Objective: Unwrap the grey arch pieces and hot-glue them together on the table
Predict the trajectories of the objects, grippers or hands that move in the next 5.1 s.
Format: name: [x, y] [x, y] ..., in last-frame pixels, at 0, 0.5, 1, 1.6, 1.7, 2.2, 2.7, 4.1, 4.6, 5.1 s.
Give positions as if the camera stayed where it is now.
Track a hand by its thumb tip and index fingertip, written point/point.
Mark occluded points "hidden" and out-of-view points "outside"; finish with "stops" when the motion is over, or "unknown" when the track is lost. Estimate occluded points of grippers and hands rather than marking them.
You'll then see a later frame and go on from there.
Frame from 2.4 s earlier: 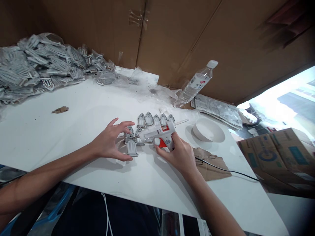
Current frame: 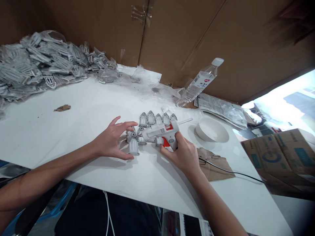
white hot glue gun with red trigger: [164, 132] [165, 132] [166, 132] [165, 133] [165, 133] [163, 134] [162, 135] [165, 133] [180, 125] [183, 125]
grey arch piece: [134, 146] [133, 144] [133, 143] [132, 137] [132, 137] [131, 135] [131, 135] [129, 130] [127, 121] [134, 115]
left hand: [134, 157]/[139, 125] [133, 156]/[138, 125] [132, 155]/[138, 125] [132, 148]/[136, 122] [132, 148]/[136, 121] [131, 148]/[135, 120] [131, 148]/[135, 120] [131, 141]/[130, 114] [129, 130]/[125, 107] [137, 122]/[133, 103]
right hand: [163, 143]/[173, 142] [164, 143]/[173, 140] [164, 143]/[174, 141] [168, 145]/[176, 145] [166, 145]/[176, 145] [162, 146]/[173, 145] [161, 146]/[171, 144] [163, 145]/[179, 145] [168, 138]/[185, 142] [175, 136]/[189, 141]

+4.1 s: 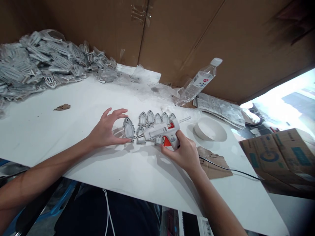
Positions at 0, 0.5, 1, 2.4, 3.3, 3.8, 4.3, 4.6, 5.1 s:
white hot glue gun with red trigger: [164, 132] [179, 124] [181, 124] [183, 124] [169, 128] [167, 129] stops
grey arch piece: [128, 129] [126, 120] [133, 115] stops
grey arch piece: [143, 119] [143, 119] [143, 119] [132, 128] [135, 143] stops
left hand: [131, 140]/[129, 113] [129, 129]/[125, 106] [136, 122]/[132, 102] [130, 136]/[134, 119] [131, 152]/[136, 131] [132, 152]/[138, 128] [132, 153]/[138, 129] [132, 153]/[138, 129] [133, 153]/[140, 127]
right hand: [162, 144]/[177, 143] [167, 137]/[183, 140] [174, 135]/[187, 139] [173, 135]/[186, 139] [169, 142]/[180, 142] [163, 142]/[179, 142] [162, 142]/[175, 141] stops

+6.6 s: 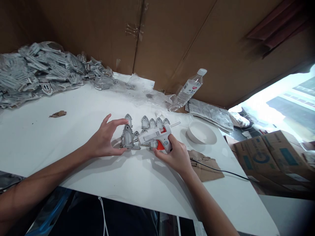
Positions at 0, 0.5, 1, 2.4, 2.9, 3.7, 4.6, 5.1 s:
white hot glue gun with red trigger: [157, 136] [157, 136] [159, 135] [184, 124] [187, 125] [186, 125] stops
grey arch piece: [127, 137] [128, 137] [127, 134] [119, 127] stops
left hand: [125, 146]/[129, 122] [125, 147]/[129, 122] [124, 145]/[126, 120] [139, 128]/[143, 110] [150, 125]/[151, 114] [148, 122]/[149, 114] [146, 128]/[151, 112] [143, 127]/[144, 108]
right hand: [155, 148]/[169, 147] [155, 148]/[169, 147] [156, 147]/[172, 146] [176, 133]/[186, 140] [178, 134]/[184, 139] [176, 134]/[184, 140] stops

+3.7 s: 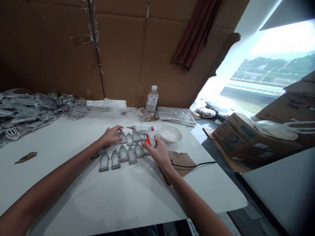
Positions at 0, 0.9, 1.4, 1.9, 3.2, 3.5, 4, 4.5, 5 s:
white hot glue gun with red trigger: [148, 131] [147, 132] [146, 132] [135, 140] [130, 147] [130, 148] [130, 148] [132, 146] [135, 142]
grey arch piece: [123, 138] [122, 138] [115, 139] [106, 160] [103, 157] [103, 157] [103, 157] [101, 154] [106, 162]
left hand: [123, 137]/[123, 129] [122, 143]/[124, 127] [115, 144]/[115, 126] [102, 167]/[103, 134] [101, 169]/[100, 137] [101, 168]/[100, 137] [100, 167]/[101, 139] [99, 164]/[97, 136] [103, 173]/[101, 137]
right hand: [142, 141]/[151, 144] [141, 142]/[151, 144] [141, 141]/[152, 145] [136, 153]/[145, 150] [132, 158]/[141, 154] [132, 158]/[141, 154] [132, 158]/[141, 154] [133, 157]/[143, 154] [138, 155]/[144, 152]

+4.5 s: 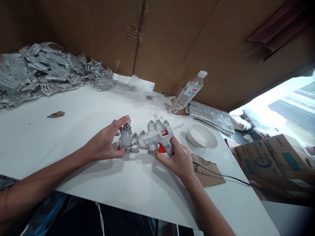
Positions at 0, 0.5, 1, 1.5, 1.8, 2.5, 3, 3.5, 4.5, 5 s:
white hot glue gun with red trigger: [159, 138] [163, 135] [161, 136] [160, 136] [160, 137] [167, 132] [177, 129] [194, 126] stops
grey arch piece: [125, 136] [129, 146] [130, 149] [130, 150] [130, 150] [126, 135] [125, 115] [138, 122] hidden hidden
left hand: [122, 146]/[129, 116] [125, 157]/[130, 119] [127, 160]/[132, 121] [127, 160]/[133, 122] [126, 160]/[132, 122] [126, 145]/[128, 113] [127, 121]/[125, 97] [144, 130]/[148, 108] [153, 131]/[159, 116] [152, 134]/[158, 119]
right hand: [158, 150]/[172, 151] [163, 149]/[174, 149] [158, 148]/[171, 148] [157, 148]/[170, 149] [158, 148]/[170, 149] [161, 144]/[175, 146] [172, 140]/[181, 143] [185, 136]/[192, 141] [184, 135]/[191, 140] [183, 136]/[190, 140]

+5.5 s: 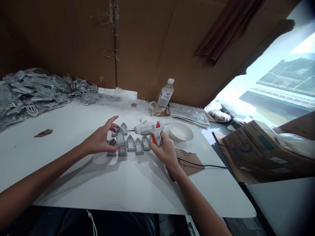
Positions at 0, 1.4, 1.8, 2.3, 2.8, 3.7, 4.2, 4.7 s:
white hot glue gun with red trigger: [152, 130] [139, 139] [139, 139] [139, 138] [141, 137] [143, 135] [141, 137] [140, 138]
grey arch piece: [120, 137] [112, 145] [112, 145] [112, 144] [111, 142] [115, 152] [116, 154] [117, 156]
left hand: [119, 146]/[119, 117] [111, 152]/[111, 125] [111, 152]/[112, 126] [110, 152]/[112, 127] [109, 150]/[110, 125] [112, 159]/[114, 128] [113, 162]/[115, 129] [114, 164]/[116, 130]
right hand: [153, 143]/[158, 141] [138, 149]/[149, 147] [138, 150]/[148, 147] [138, 149]/[148, 146] [140, 148]/[151, 146] [144, 147]/[152, 146] [139, 147]/[148, 146] [139, 148]/[148, 146]

